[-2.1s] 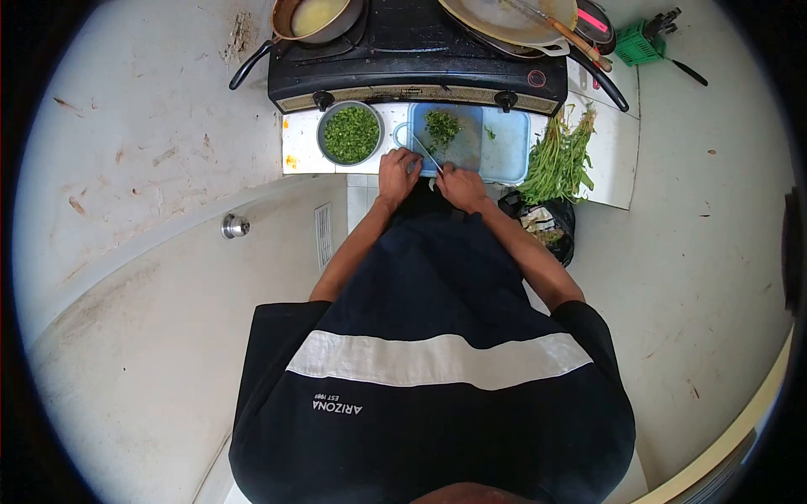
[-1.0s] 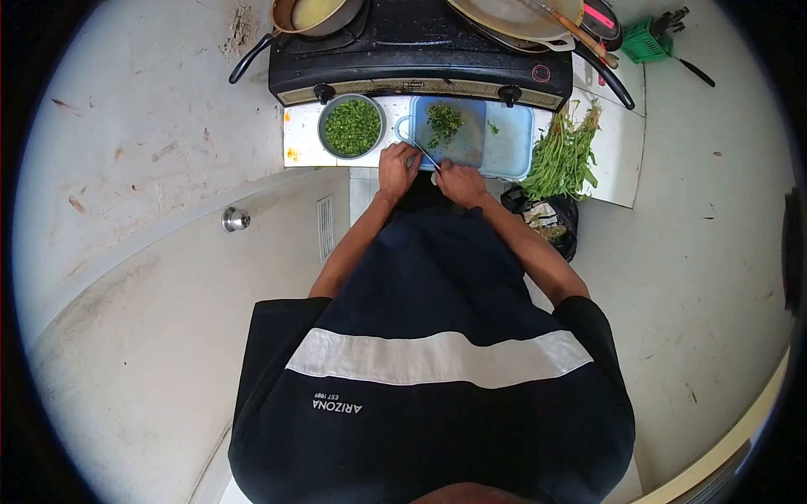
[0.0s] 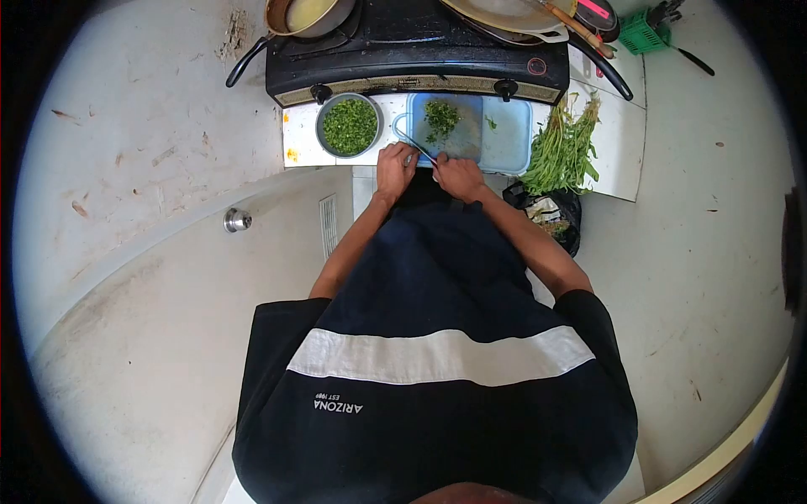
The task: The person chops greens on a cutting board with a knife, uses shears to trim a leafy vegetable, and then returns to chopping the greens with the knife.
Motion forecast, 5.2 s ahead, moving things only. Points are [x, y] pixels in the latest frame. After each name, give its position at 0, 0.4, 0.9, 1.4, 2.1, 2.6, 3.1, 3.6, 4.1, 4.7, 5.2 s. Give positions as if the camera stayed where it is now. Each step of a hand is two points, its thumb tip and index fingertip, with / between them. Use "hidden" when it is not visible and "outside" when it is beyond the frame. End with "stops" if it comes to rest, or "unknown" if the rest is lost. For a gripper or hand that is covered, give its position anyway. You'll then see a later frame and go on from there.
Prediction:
red-handled kitchen knife: [425, 150] [428, 145] [425, 152] [433, 136] [439, 143] [474, 152] [506, 185] [532, 181] [587, 120] [610, 108] [606, 105]
small green sprig: [490, 122] [490, 122] [490, 122] [490, 122] [490, 122] [490, 122] [502, 123] [517, 125] [534, 128] [555, 118] [555, 118]
left hand: [417, 152]/[416, 149] [418, 151]/[417, 149] [416, 153]/[415, 149] [415, 152]/[417, 145] [427, 143]/[434, 115] [444, 117]/[450, 106] [488, 129]/[499, 125] [493, 119]/[498, 118] [535, 123]/[539, 120] [547, 108]/[552, 102] [551, 110]/[555, 104]
right hand: [433, 166]/[445, 159] [438, 163]/[451, 159] [433, 168]/[445, 161] [440, 154]/[454, 154] [447, 152]/[459, 149] [480, 175]/[488, 180] [501, 201]/[500, 210] [531, 190]/[532, 196] [559, 136]/[564, 137] [567, 124]/[576, 124] [565, 117]/[574, 119]

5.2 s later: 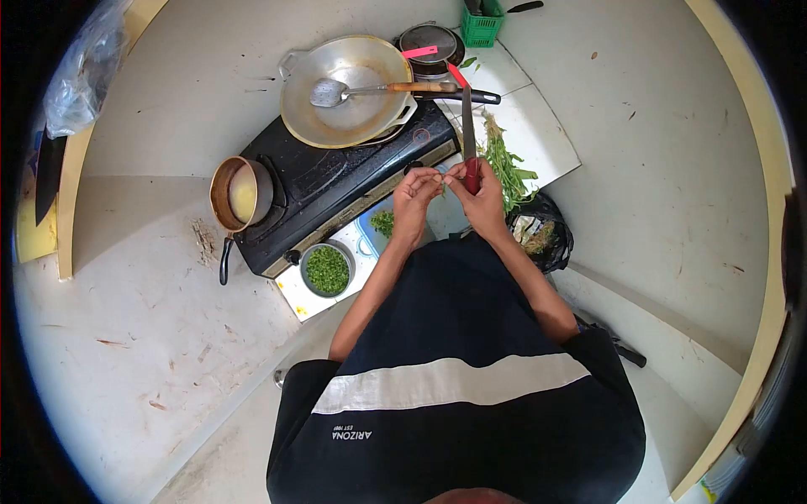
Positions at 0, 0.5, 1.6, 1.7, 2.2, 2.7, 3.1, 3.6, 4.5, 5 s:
red-handled kitchen knife: [469, 137] [460, 141] [462, 140] [461, 139] [466, 139] [456, 143] [443, 140] [403, 232] [394, 237] [397, 251]
small green sprig: [443, 180] [440, 183] [445, 184] [445, 182] [448, 186] [449, 195] [419, 205] hidden hidden hidden
left hand: [436, 177]/[437, 169] [439, 181]/[436, 171] [440, 180]/[439, 169] [443, 183]/[443, 174] [443, 179]/[445, 170] [444, 193]/[446, 185] [413, 202]/[416, 196] [354, 244]/[354, 238] [373, 250]/[370, 244] [374, 248]/[375, 245]
right hand: [447, 175]/[456, 169] [444, 179]/[455, 175] [449, 180]/[459, 176] [448, 179]/[457, 175] [452, 180]/[462, 176] [449, 183]/[456, 179] [440, 180]/[448, 179] [418, 239]/[425, 233] [405, 243]/[411, 234] [402, 259]/[412, 256]

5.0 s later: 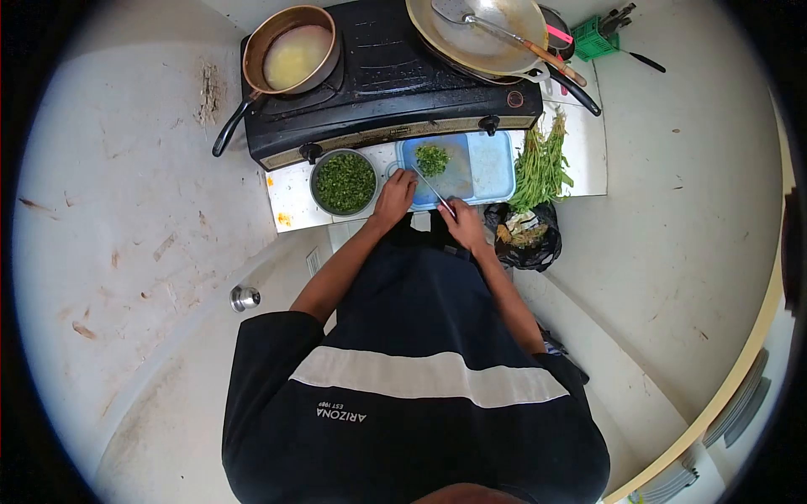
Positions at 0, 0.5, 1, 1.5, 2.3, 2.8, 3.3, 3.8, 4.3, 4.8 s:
red-handled kitchen knife: [436, 193] [431, 196] [426, 186] [430, 192] [427, 189] [428, 184] [423, 182] [429, 187] stops

